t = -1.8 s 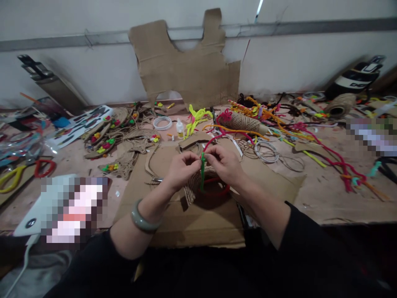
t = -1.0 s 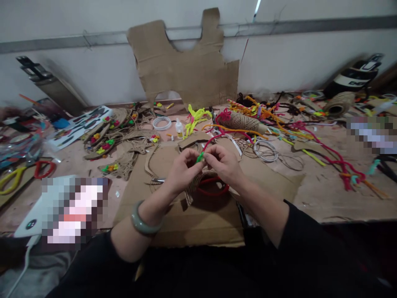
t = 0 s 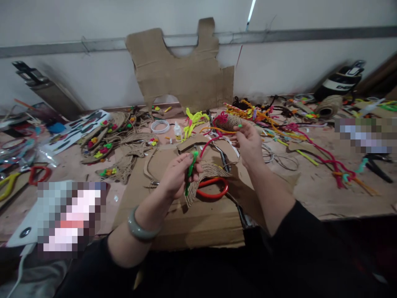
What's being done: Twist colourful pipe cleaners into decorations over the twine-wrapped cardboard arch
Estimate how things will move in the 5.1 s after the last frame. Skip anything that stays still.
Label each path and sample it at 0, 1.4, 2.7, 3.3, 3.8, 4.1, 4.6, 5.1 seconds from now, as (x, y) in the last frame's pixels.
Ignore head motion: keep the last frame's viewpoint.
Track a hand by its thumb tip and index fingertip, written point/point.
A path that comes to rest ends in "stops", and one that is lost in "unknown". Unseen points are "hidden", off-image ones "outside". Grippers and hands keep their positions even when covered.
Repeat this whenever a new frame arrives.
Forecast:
green pipe cleaner: (192, 167) hidden (202, 162) (199, 160) (205, 163) (198, 159) (198, 161) (197, 154)
left hand: (198, 153)/(198, 161) (203, 159)/(199, 160) (199, 159)/(196, 160) (202, 163)/(199, 164) (198, 162)/(196, 162) (200, 161)/(196, 163) (200, 162)/(197, 163) (192, 151)/(189, 156)
right hand: (234, 128)/(238, 125) (202, 160)/(191, 157) (201, 159)/(205, 168) (203, 162)/(201, 165) (205, 153)/(207, 155) (203, 161)/(201, 164) (202, 161)/(201, 165) (200, 161)/(199, 161)

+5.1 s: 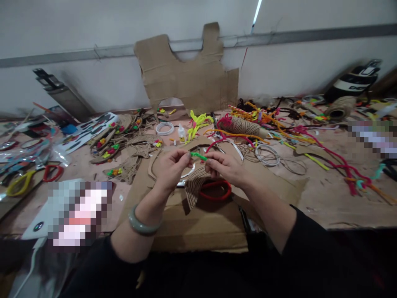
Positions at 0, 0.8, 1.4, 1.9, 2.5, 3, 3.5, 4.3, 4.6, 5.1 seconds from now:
green pipe cleaner: (199, 156) (199, 158) (197, 161) (193, 152) (192, 179) (200, 165) (206, 164) (205, 161) (204, 159) (201, 163)
left hand: (194, 154)/(191, 158) (199, 156)/(194, 161) (195, 153)/(189, 158) (194, 151)/(188, 155) (204, 168)/(202, 169) (207, 167)/(198, 169) (202, 167)/(203, 168) (209, 165)/(204, 169) (207, 164)/(202, 166) (201, 165)/(200, 168)

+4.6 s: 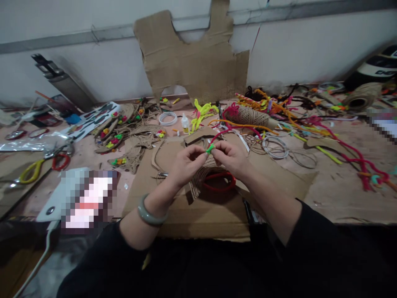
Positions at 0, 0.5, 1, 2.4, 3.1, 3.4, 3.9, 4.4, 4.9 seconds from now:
green pipe cleaner: (209, 150) (205, 154) (209, 161) (205, 156) (216, 160) (218, 162) (205, 152) (204, 149) (211, 157)
left hand: (212, 155)/(206, 157) (205, 155)/(204, 159) (203, 154)/(200, 155) (202, 150)/(198, 152) (205, 151)/(202, 150) (206, 154)/(205, 155) (208, 152)/(201, 156) (209, 151)/(202, 152) (210, 155)/(207, 155)
right hand: (210, 150)/(213, 155) (207, 153)/(209, 157) (203, 158)/(208, 159) (207, 149)/(211, 156) (209, 154)/(211, 159) stops

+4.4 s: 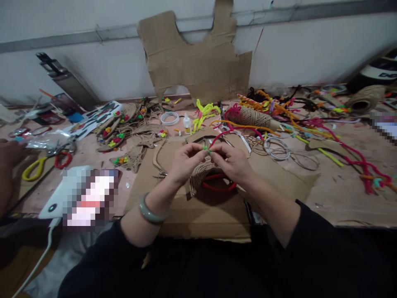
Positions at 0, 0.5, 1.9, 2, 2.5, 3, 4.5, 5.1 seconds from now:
green pipe cleaner: (206, 149) (213, 157) (211, 169) (206, 152) (207, 151) (207, 150) (197, 143) (197, 146)
left hand: (211, 151)/(204, 152) (212, 155)/(208, 155) (208, 147)/(200, 152) (206, 145)/(199, 151) (211, 152)/(207, 151) (211, 153)/(206, 154) (199, 144)/(195, 149) (199, 138)/(194, 150)
right hand: (211, 153)/(206, 155) (210, 153)/(211, 155) (204, 163)/(205, 154) (207, 158)/(207, 154) (208, 154)/(209, 157) (210, 153)/(214, 163) (214, 148)/(215, 158) (212, 152)/(212, 158)

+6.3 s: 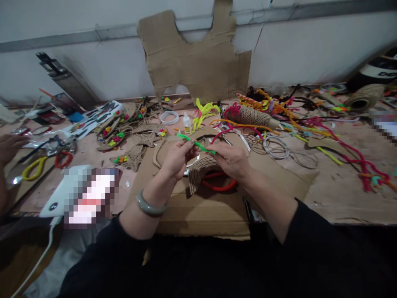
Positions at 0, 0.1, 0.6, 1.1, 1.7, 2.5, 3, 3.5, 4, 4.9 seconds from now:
green pipe cleaner: (197, 144) (198, 144) (199, 146) (200, 147) (213, 149) (208, 155) (208, 148) (205, 150) (205, 156) (208, 150)
left hand: (197, 138)/(194, 145) (199, 138)/(196, 145) (208, 148)/(206, 151) (205, 143)/(200, 149) (218, 157)/(209, 162) (215, 153)/(209, 156) (211, 153)/(206, 153) (204, 155)/(205, 158) (207, 154)/(202, 154) (203, 150)/(204, 150)
right hand: (210, 153)/(203, 153) (211, 149)/(208, 152) (211, 141)/(219, 150) (206, 157)/(206, 160) (211, 148)/(213, 149) (207, 150)/(210, 153) (208, 151)/(210, 155) (207, 152)/(208, 157) (205, 152)/(209, 155) (208, 150)/(212, 157)

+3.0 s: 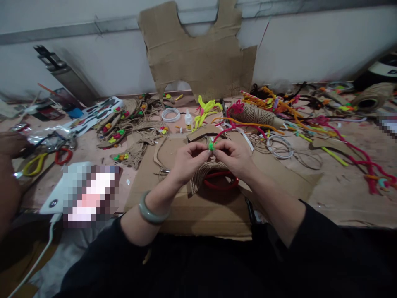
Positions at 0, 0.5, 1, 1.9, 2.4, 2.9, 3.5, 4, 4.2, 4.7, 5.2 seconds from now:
green pipe cleaner: (211, 147) (208, 149) (207, 155) (210, 149) (214, 156) (211, 151) stops
left hand: (214, 152)/(209, 152) (207, 155)/(207, 157) (210, 153)/(204, 153) (206, 149)/(207, 149) (208, 151)/(210, 154) (211, 151)/(208, 156) (213, 145)/(206, 150) (213, 141)/(205, 150) (214, 144)/(207, 152) (216, 148)/(208, 154) (212, 144)/(205, 152)

